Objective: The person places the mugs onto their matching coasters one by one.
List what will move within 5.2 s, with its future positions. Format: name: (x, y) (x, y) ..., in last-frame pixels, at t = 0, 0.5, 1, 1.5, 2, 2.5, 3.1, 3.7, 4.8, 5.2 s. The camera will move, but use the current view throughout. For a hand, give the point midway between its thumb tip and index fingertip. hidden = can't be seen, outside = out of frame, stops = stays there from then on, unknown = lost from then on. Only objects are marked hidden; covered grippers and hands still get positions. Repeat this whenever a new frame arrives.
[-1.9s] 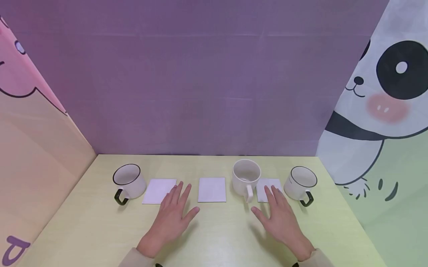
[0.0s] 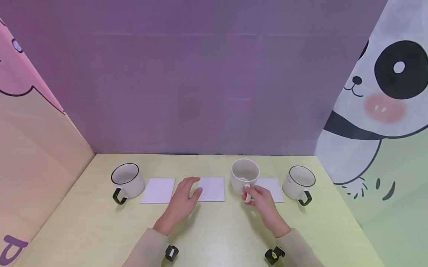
plain white mug: (245, 177) (244, 177) (244, 177) (244, 177) (245, 177) (245, 177) (245, 177) (245, 176) (241, 170) (238, 169)
right hand: (238, 189) (238, 189) (238, 189) (237, 189) (238, 189) (237, 189) (237, 188) (237, 187) (234, 181) (231, 181)

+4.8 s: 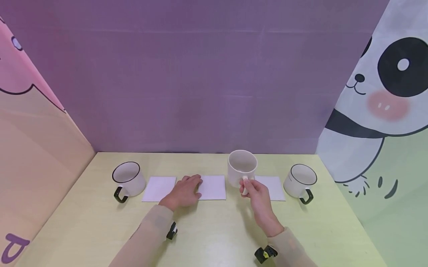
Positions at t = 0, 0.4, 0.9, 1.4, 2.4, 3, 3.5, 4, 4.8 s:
plain white mug: (242, 169) (239, 168) (235, 169) (230, 170) (223, 170) (218, 171) (216, 173) (214, 174) (212, 175)
right hand: (235, 180) (233, 179) (228, 180) (224, 181) (216, 180) (211, 181) (210, 182) (206, 184) (203, 186)

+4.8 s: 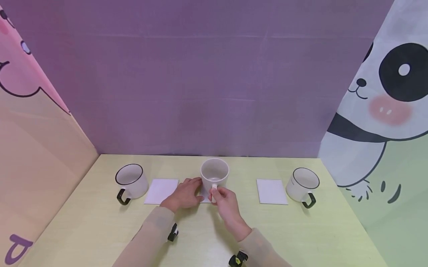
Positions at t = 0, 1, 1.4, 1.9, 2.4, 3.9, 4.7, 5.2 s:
right hand: (205, 189) (214, 193) (221, 196) (235, 198) (252, 193) (306, 192) (298, 195) (298, 195)

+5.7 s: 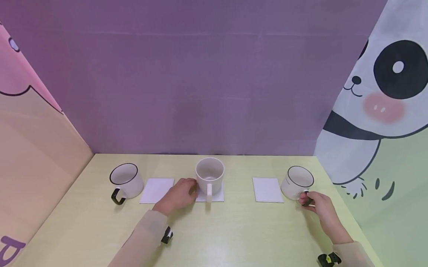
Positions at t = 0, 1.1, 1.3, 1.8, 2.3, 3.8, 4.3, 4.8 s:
left hand: (192, 187) (188, 167) (194, 168) (212, 171) (229, 174) (249, 182) (247, 186) (247, 189)

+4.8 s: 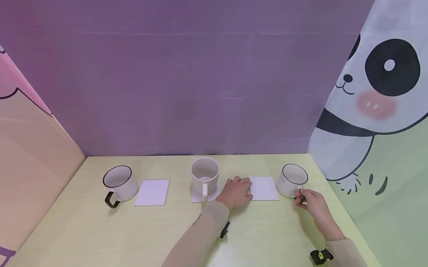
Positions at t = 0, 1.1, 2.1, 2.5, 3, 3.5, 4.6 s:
white mug with black rim and handle: (292, 181) (292, 181) (297, 173) (295, 172) (287, 172) (281, 173) (269, 174)
right hand: (290, 191) (289, 190) (292, 183) (290, 182) (283, 182) (277, 183) (266, 182)

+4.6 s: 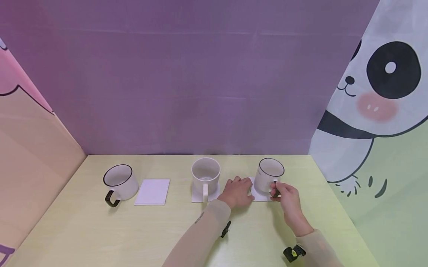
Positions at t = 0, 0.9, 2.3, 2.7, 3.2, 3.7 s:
left hand: (245, 190) (246, 189) (246, 187) (238, 192) (222, 198) (201, 188)

